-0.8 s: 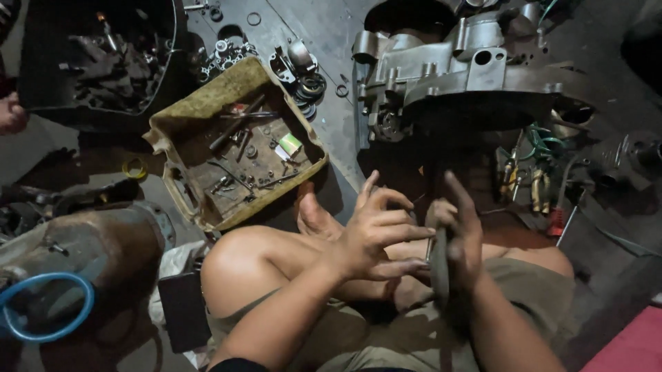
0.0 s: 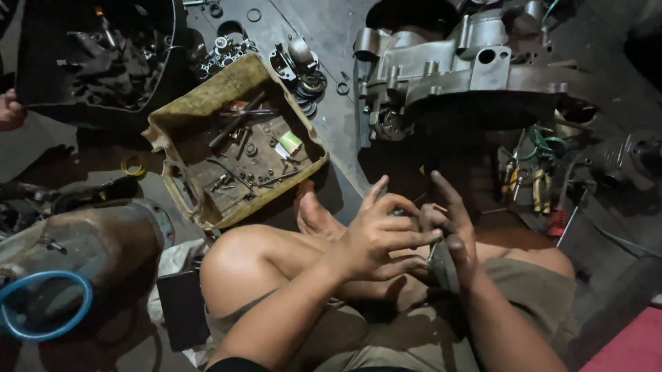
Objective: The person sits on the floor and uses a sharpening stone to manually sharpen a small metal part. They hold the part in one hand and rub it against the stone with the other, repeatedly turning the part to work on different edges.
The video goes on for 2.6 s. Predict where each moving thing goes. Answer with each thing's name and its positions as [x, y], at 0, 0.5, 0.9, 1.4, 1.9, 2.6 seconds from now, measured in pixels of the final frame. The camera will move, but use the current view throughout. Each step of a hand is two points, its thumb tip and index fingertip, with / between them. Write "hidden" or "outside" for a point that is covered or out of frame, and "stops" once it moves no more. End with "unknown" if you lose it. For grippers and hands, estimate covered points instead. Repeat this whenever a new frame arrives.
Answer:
flat gray sharpening stone: [443, 265] [440, 256] [447, 238] [444, 245] [441, 266] [440, 241]
right hand: [461, 242]/[437, 175] [451, 253]/[453, 170] [464, 238]/[473, 167] [461, 236]/[451, 167] [456, 261]/[458, 177] [462, 234]/[454, 165]

